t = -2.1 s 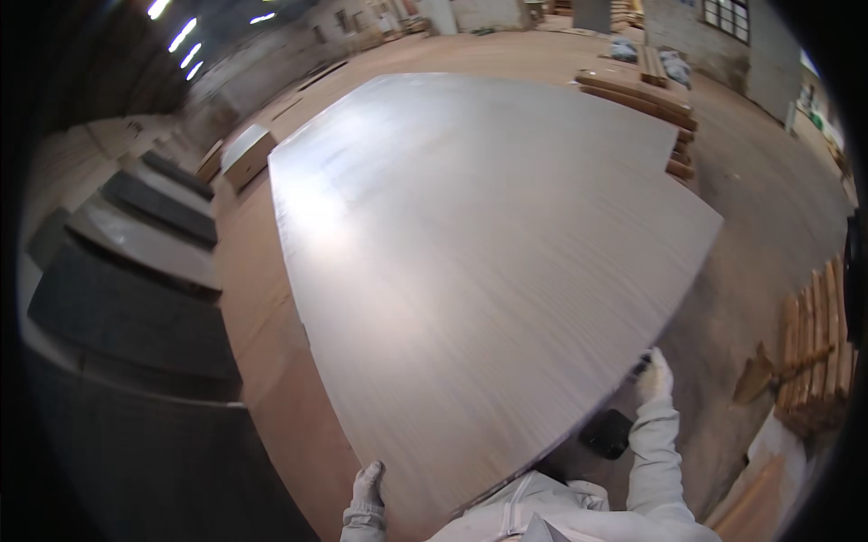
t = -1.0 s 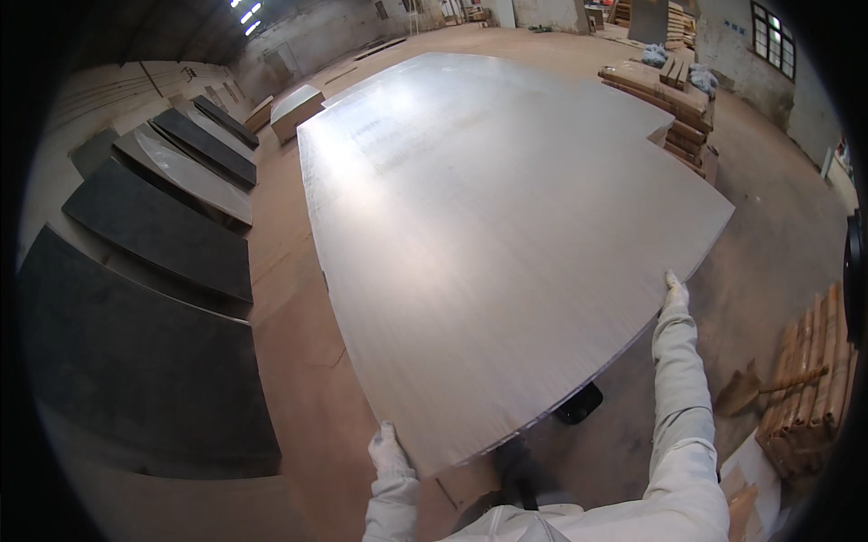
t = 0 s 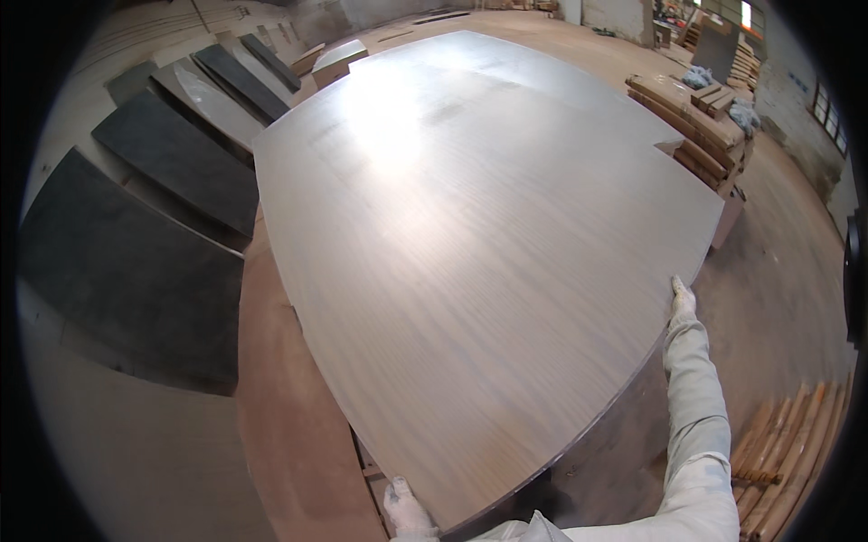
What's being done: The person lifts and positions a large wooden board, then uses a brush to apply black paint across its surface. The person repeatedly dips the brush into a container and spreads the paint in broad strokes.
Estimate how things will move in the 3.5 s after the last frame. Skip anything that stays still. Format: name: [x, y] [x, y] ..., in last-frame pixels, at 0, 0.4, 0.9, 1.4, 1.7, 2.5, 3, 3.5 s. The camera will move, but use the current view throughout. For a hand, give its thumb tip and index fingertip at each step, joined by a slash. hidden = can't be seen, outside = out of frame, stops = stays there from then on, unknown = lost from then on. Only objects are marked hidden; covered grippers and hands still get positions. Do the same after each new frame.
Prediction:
large wooden board: [468, 230] [447, 246] [413, 242] [383, 222] [390, 190] [263, 165] [181, 169] [265, 125]
left hand: [395, 476]/[403, 475] [413, 475]/[412, 469] [473, 474]/[481, 475] [332, 315]/[348, 310] [297, 258]/[309, 253] [234, 189]/[248, 182] [218, 150]/[226, 147] [182, 118]/[184, 112]
right hand: [675, 273]/[674, 276] [658, 297]/[651, 298] [490, 518]/[486, 505] [437, 457]/[442, 446] [424, 444]/[431, 431] [257, 516]/[294, 538] unknown

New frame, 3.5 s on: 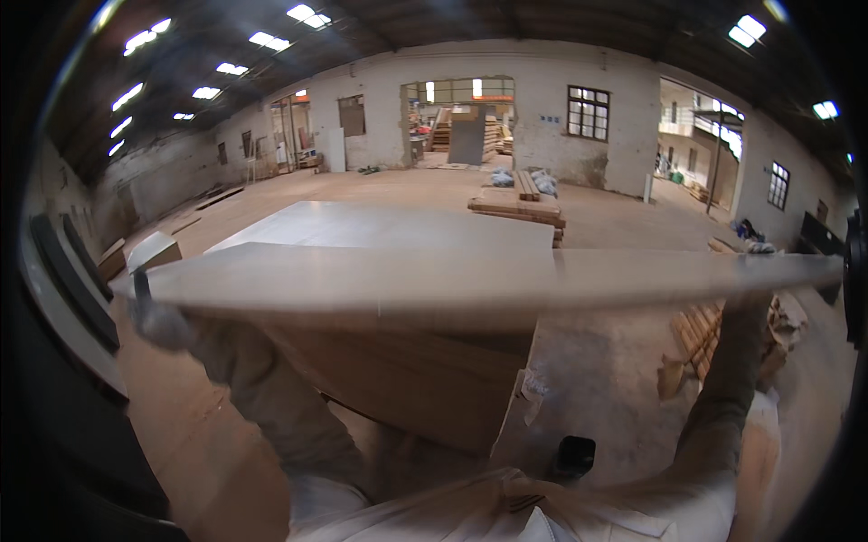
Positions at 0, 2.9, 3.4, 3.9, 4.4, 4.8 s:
large wooden board: [475, 282] [593, 224] [561, 213] [535, 205] [573, 187] [538, 210]
left hand: [158, 278]/[152, 266] [514, 157]/[512, 139] [576, 298]/[558, 300] [579, 330]/[575, 327] [579, 338]/[578, 344] [578, 344]/[582, 356]

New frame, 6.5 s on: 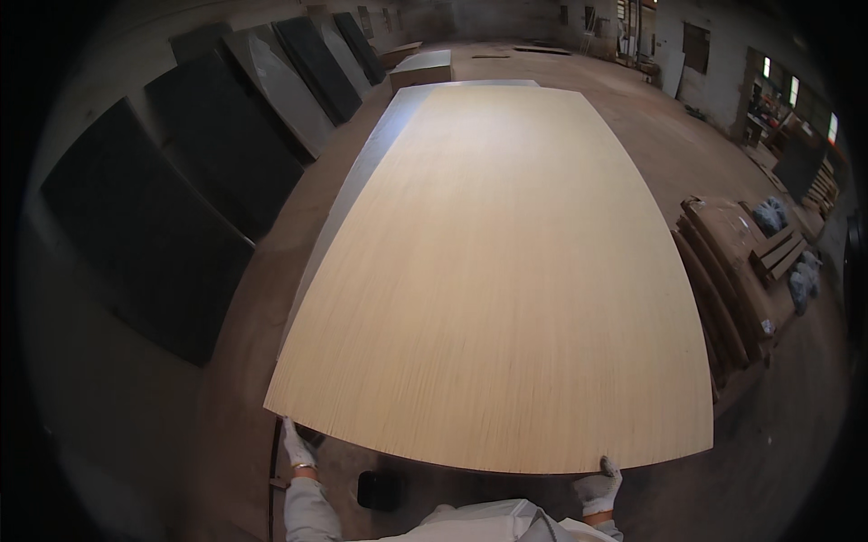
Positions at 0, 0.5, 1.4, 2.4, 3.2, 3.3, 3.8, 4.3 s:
large wooden board: [495, 224] [489, 218] [466, 180] [483, 187] [515, 190] [525, 191] [515, 204] [541, 227]
left hand: [295, 410]/[304, 412] [324, 411]/[328, 400] [254, 322]/[264, 317] [311, 348]/[318, 342] [337, 383]/[343, 376] [350, 391]/[356, 384] [322, 376]/[332, 380] [372, 376]/[384, 378]
right hand: [618, 464]/[612, 450] [711, 424]/[700, 415] [676, 397]/[679, 384] [660, 406]/[658, 396] [692, 390]/[686, 381] [698, 389]/[691, 382] [695, 385]/[682, 378] [655, 399]/[652, 394]

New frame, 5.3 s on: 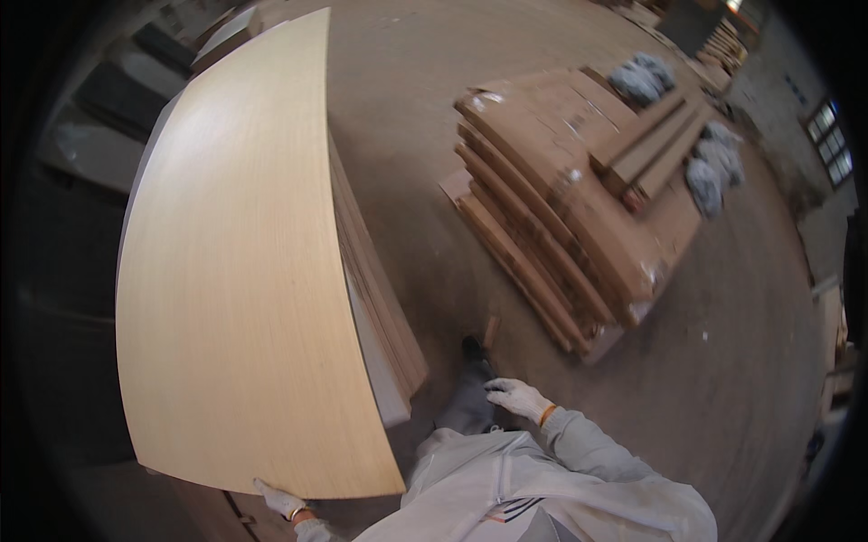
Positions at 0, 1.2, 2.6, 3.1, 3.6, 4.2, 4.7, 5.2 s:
large wooden board: [237, 257] [239, 140] [258, 57] [259, 32] [240, 35] [228, 42] [223, 64] [220, 64]
left hand: [253, 478]/[266, 474] [233, 272]/[237, 287] [346, 59]/[345, 69] [328, 28]/[325, 42] [298, 30]/[294, 42] [287, 38]/[284, 44] [286, 57]/[283, 63] [284, 56]/[283, 62]
right hand: [489, 396]/[487, 386] [359, 77]/[356, 85] [302, 25]/[305, 33] [296, 1]/[293, 9] [270, 14]/[265, 21] [262, 22]/[258, 27] [259, 41]/[255, 44] [259, 42]/[255, 45]

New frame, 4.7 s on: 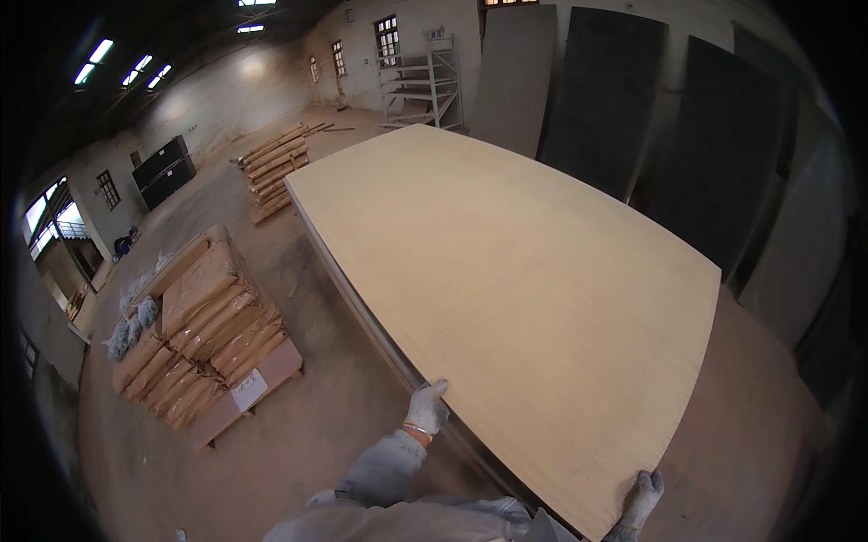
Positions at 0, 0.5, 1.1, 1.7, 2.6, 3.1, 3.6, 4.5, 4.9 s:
large wooden board: [515, 271] [515, 265] [496, 272] [471, 266] [498, 255] stops
left hand: [441, 381]/[447, 377] [447, 382]/[450, 379] [415, 338]/[422, 339] [362, 481]/[362, 484] [285, 386]/[288, 391] [280, 331]/[283, 337] [273, 232]/[275, 235] [269, 180]/[270, 182] [283, 165]/[283, 167]
right hand: [643, 475]/[644, 464] [639, 473]/[643, 462] [642, 461]/[644, 454] [561, 447]/[587, 433] [389, 287]/[397, 278] [323, 240]/[323, 226] [320, 214]/[324, 209] [261, 191]/[261, 193] [306, 199]/[308, 201]

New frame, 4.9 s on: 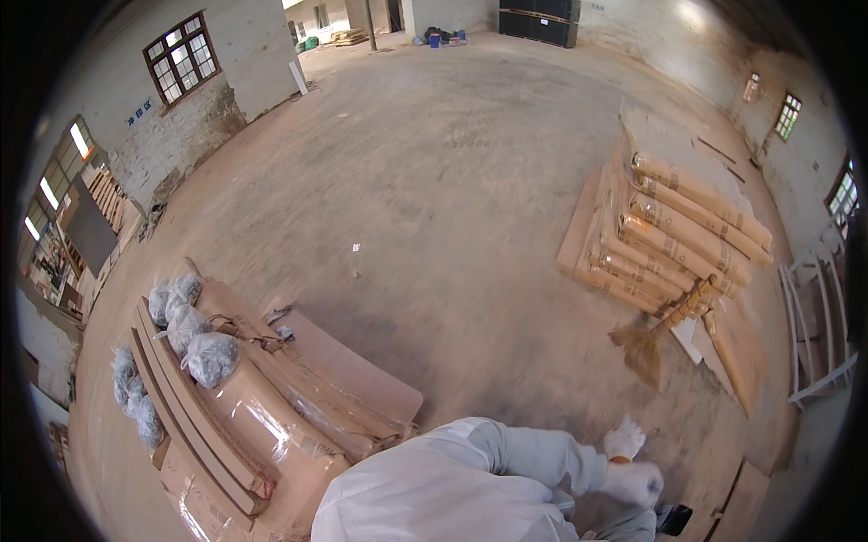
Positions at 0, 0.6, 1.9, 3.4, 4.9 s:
small paint-soaked applicator: hidden hidden hidden [679, 512] [626, 540]
left hand: [652, 503]/[647, 502] [699, 423]/[693, 423] [763, 349]/[765, 351] [677, 508]/[674, 508] unknown
right hand: [636, 431]/[635, 434] [675, 338]/[670, 329] [777, 341]/[775, 345] [709, 489]/[707, 485] outside

